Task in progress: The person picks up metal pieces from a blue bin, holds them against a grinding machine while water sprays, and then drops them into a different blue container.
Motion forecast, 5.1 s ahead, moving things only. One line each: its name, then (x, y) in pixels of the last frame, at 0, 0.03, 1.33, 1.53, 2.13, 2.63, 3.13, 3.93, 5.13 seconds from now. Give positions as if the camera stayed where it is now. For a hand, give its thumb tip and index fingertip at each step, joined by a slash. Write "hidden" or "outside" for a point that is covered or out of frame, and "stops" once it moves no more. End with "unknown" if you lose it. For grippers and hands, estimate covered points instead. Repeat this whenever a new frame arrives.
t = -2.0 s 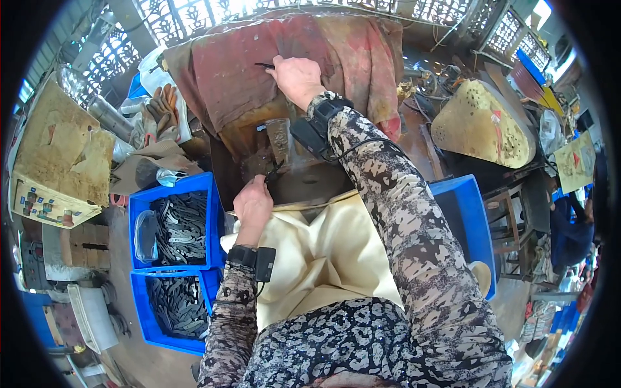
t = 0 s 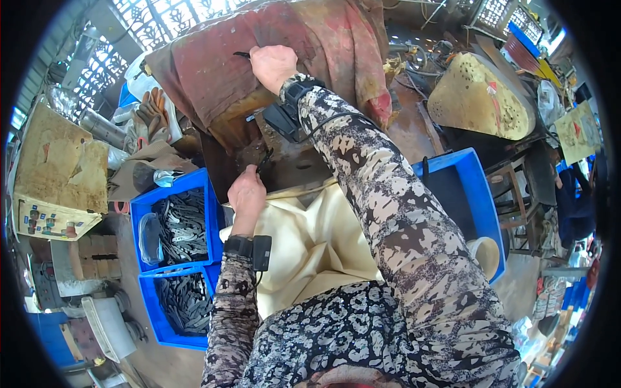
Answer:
flat black metal tool: (244, 54) (243, 54) (313, 222) (322, 194) (338, 176) (348, 177) (360, 177) (342, 182) (352, 176)
hinged metal jig with lever handle: (278, 134) (278, 135) (303, 165) stops
dark metal blade blank: (264, 160) (263, 161) (265, 159) (266, 152) hidden hidden (279, 140) (282, 151) (287, 155)
left hand: (257, 176)/(255, 171) (257, 176)/(256, 170) (260, 164)/(260, 165) (262, 164)/(263, 166) (286, 176)/(283, 178) (297, 185)/(302, 162) (265, 154)/(271, 145) (261, 158)/(273, 151) (273, 165)/(283, 155)
right hand: (259, 58)/(261, 59) (258, 58)/(261, 59) (313, 229)/(318, 219) (317, 206)/(321, 204) (334, 149)/(326, 156) (344, 151)/(341, 153) (356, 184)/(355, 183) (341, 189)/(345, 189) (351, 188)/(351, 185)

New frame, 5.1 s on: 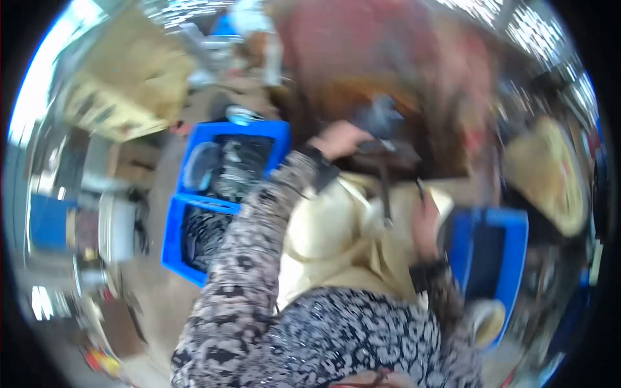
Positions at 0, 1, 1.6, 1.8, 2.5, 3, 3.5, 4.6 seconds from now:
flat black metal tool: (421, 189) (405, 183) (404, 185) (406, 185) (407, 185) (406, 186) (395, 183) (418, 177)
hinged metal jig with lever handle: (382, 159) (391, 141) (392, 119) (391, 119) (386, 118) (381, 118) stops
dark metal blade blank: hidden hidden hidden hidden hidden (352, 140) (340, 138) (224, 211)
left hand: (357, 145)/(370, 140) (383, 159)/(392, 146) (382, 66)/(383, 47) (380, 64)/(381, 45) (370, 66)/(370, 39) (344, 147)/(345, 135) (336, 145)/(337, 136) (226, 217)/(224, 208)
right hand: (416, 199)/(417, 196) (405, 192)/(407, 190) (404, 193)/(407, 194) (405, 192)/(408, 194) (405, 193)/(407, 193) (404, 192)/(409, 192) (399, 192)/(402, 190) (412, 180)/(414, 180)

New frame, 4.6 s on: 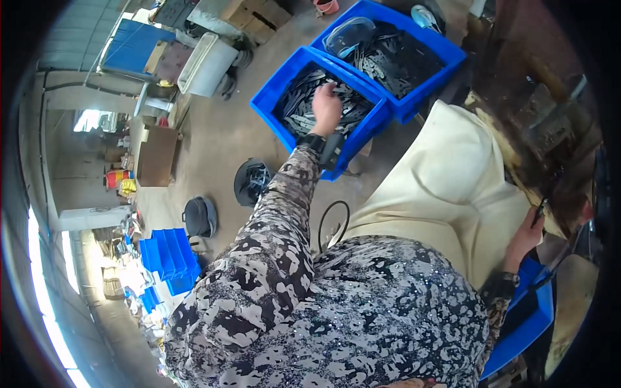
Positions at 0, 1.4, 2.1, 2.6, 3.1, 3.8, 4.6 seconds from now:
flat black metal tool: (539, 211) (538, 219) (538, 223) (544, 234) (548, 238) (551, 243) hidden
dark metal blade blank: hidden (332, 105) (354, 64) (490, 56) (530, 87) (519, 95) (519, 96)
left hand: (331, 96)/(333, 85) (333, 113)/(336, 106) (355, 85)/(347, 64) (472, 77)/(489, 72) (502, 97)/(515, 99) (510, 115)/(511, 115) (511, 116)/(511, 116)
right hand: (533, 209)/(533, 211) (533, 216)/(534, 215) (533, 218)/(535, 216) (535, 234)/(535, 229) (540, 237)/(542, 226) (542, 240)/(544, 234) unknown

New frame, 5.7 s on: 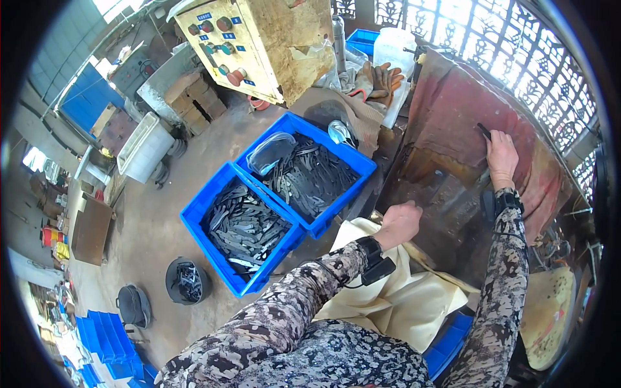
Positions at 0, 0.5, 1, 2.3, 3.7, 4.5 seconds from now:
flat black metal tool: hidden (483, 131) (482, 130) (482, 131) (406, 290) (465, 264)
hinged metal jig with lever handle: hidden (451, 203) (458, 199) (456, 199) (441, 242) (438, 241)
dark metal blade blank: (423, 199) (422, 201) (422, 200) (422, 200) (433, 200) (448, 210)
left hand: (411, 221)/(414, 219) (411, 221)/(414, 218) (410, 219)/(413, 218) (409, 219)/(412, 218) (417, 213)/(423, 211) (427, 222)/(422, 219)

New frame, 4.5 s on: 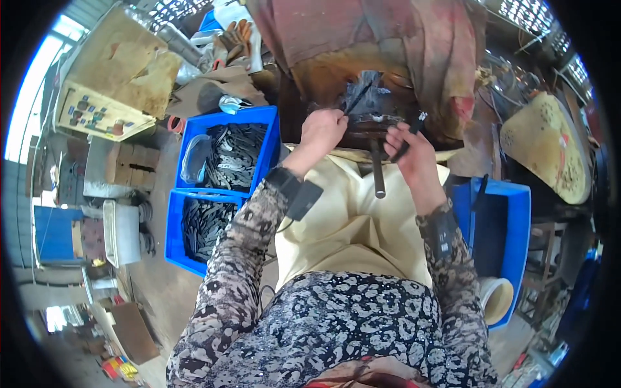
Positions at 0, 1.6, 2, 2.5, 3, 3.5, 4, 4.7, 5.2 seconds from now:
flat black metal tool: (409, 136) (428, 162) (426, 164) (429, 162) stops
hinged metal jig with lever handle: (374, 134) (374, 134) (374, 134) (374, 134) (373, 119) (379, 101) (381, 100) (370, 94) (370, 94)
dark metal blade blank: (358, 98) (363, 112) (362, 116) hidden hidden hidden hidden hidden hidden
left hand: (345, 121)/(340, 123) (340, 116)/(360, 110) (341, 118)/(356, 113) (354, 144)/(365, 129) (382, 162)/(391, 150) (379, 50)/(364, 37) (377, 36)/(363, 25) (331, 90)/(331, 84) (279, 65)/(271, 70)
right hand: (402, 128)/(399, 126) (419, 171)/(415, 166) (416, 170)/(414, 167) (420, 170)/(418, 167) stops

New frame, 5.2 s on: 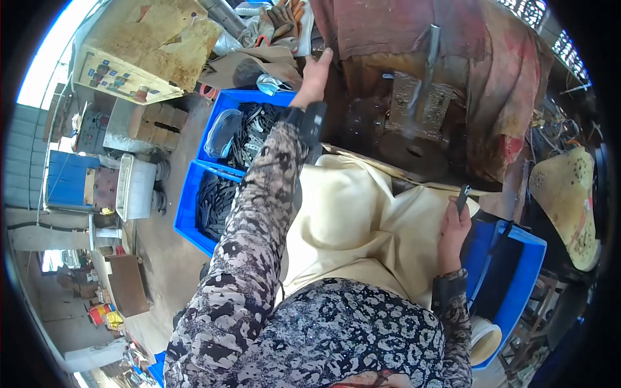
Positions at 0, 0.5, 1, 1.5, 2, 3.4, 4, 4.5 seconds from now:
left hand: (326, 54)/(316, 57) (331, 52)/(333, 50) (331, 50)/(333, 51) (330, 49)/(332, 49) (336, 59)/(326, 49) (266, 157)/(269, 150) (286, 154)/(284, 150) (275, 153)/(270, 150)

